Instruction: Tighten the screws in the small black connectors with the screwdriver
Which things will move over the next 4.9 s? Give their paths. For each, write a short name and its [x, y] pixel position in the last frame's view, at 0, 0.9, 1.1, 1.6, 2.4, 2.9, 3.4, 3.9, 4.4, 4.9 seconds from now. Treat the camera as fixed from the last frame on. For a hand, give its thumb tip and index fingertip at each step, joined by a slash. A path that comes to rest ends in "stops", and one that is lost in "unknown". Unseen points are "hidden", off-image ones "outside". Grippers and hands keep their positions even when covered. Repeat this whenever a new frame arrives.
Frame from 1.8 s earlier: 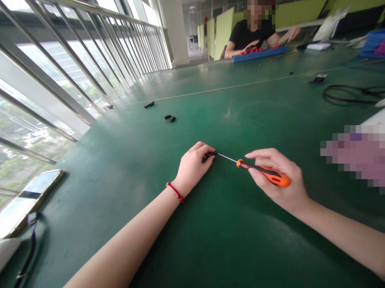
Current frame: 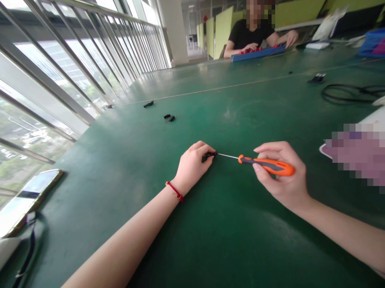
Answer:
orange and black screwdriver: [259, 163] [258, 168] [259, 161] [258, 168] [258, 163] [257, 170] [255, 167] [256, 173] [257, 170] [260, 163]
right hand: [252, 165]/[255, 155] [249, 169]/[249, 159] [251, 169]/[256, 153] [248, 168]/[249, 157] [250, 169]/[255, 151] [247, 170]/[248, 159] [247, 171]/[252, 156] [248, 173]/[251, 155] [248, 170]/[249, 162] [250, 168]/[255, 152]

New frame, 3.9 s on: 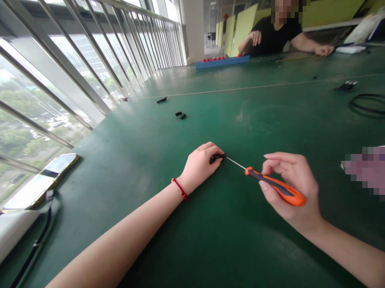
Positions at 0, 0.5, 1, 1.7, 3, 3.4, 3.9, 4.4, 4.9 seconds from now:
orange and black screwdriver: [268, 182] [269, 178] [273, 172] [270, 178] [269, 178] [269, 178] [269, 178] [268, 178] [274, 181]
right hand: [259, 180]/[264, 162] [258, 177]/[261, 169] [262, 175]/[269, 159] [257, 177]/[262, 164] [257, 177]/[265, 162] [255, 177]/[261, 163] [257, 179]/[265, 160] [255, 178]/[253, 173] [260, 179]/[258, 176]

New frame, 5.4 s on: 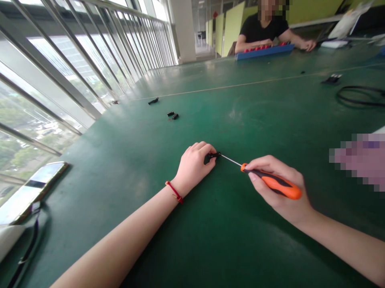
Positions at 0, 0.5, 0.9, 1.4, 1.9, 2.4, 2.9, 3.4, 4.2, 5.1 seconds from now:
orange and black screwdriver: [263, 177] [264, 176] [264, 177] [264, 173] [259, 174] [257, 173] [254, 173] [252, 170] [249, 173] [245, 175]
small black connector: [211, 157] [211, 157] [212, 157] [211, 155] [211, 156] [210, 156] [209, 156] [208, 158] [153, 169] [77, 185]
left hand: [213, 158]/[215, 157] [213, 159]/[215, 158] [214, 158]/[215, 158] [214, 156]/[216, 156] [214, 157]/[216, 156] [214, 157]/[216, 156] [214, 157]/[216, 155] [218, 159]/[219, 157] [159, 171]/[160, 169] [68, 186]/[65, 183]
right hand: [250, 176]/[248, 173] [248, 175]/[250, 168] [251, 177]/[251, 168] [252, 172]/[250, 168] [248, 174]/[246, 170] [247, 174]/[245, 171] [244, 174]/[243, 170] [243, 172]/[242, 168] [240, 178]/[238, 171] [237, 182]/[234, 174]

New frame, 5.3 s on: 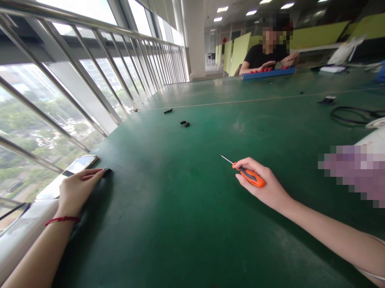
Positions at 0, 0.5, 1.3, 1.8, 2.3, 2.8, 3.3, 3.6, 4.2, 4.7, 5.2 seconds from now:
orange and black screwdriver: [245, 172] [244, 173] [242, 175] [243, 174] [246, 170] [261, 171] [260, 169] [257, 170] [258, 170] [257, 170] [259, 165]
small black connector: [107, 173] [108, 173] [107, 173] [148, 166] [215, 152] [218, 157] stops
left hand: [103, 174]/[100, 172] [104, 174]/[101, 172] [105, 175]/[103, 172] [151, 169]/[149, 166] [220, 154]/[221, 152] [220, 158]/[224, 156] stops
right hand: [238, 177]/[235, 171] [237, 178]/[235, 172] [236, 182]/[233, 175] [236, 180]/[235, 174] [239, 174]/[237, 167] [248, 169]/[249, 166] [248, 167]/[249, 166] [246, 169]/[246, 167] [249, 168]/[252, 157] [248, 170]/[250, 162] [250, 170]/[256, 154]

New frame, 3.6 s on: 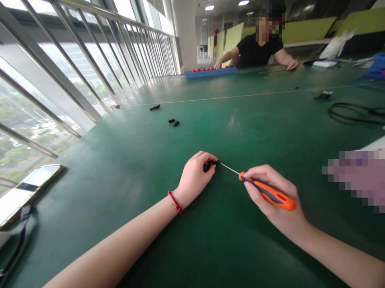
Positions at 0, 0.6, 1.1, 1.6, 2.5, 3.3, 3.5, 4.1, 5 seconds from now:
right hand: [246, 184]/[246, 181] [249, 183]/[254, 170] [248, 185]/[251, 176] [251, 185]/[259, 166] [245, 189]/[246, 178] [246, 188]/[245, 177] [251, 184]/[256, 166] [246, 187]/[248, 178] [249, 186]/[255, 170]

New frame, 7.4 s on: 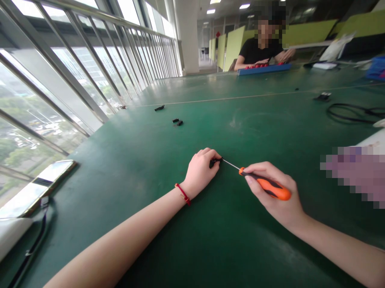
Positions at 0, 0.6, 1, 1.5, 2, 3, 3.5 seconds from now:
right hand: [248, 178]/[246, 175] [251, 176]/[249, 177] [249, 178]/[250, 169] [251, 176]/[256, 162] [246, 179]/[248, 171] [248, 179]/[254, 162] [244, 181]/[245, 170]

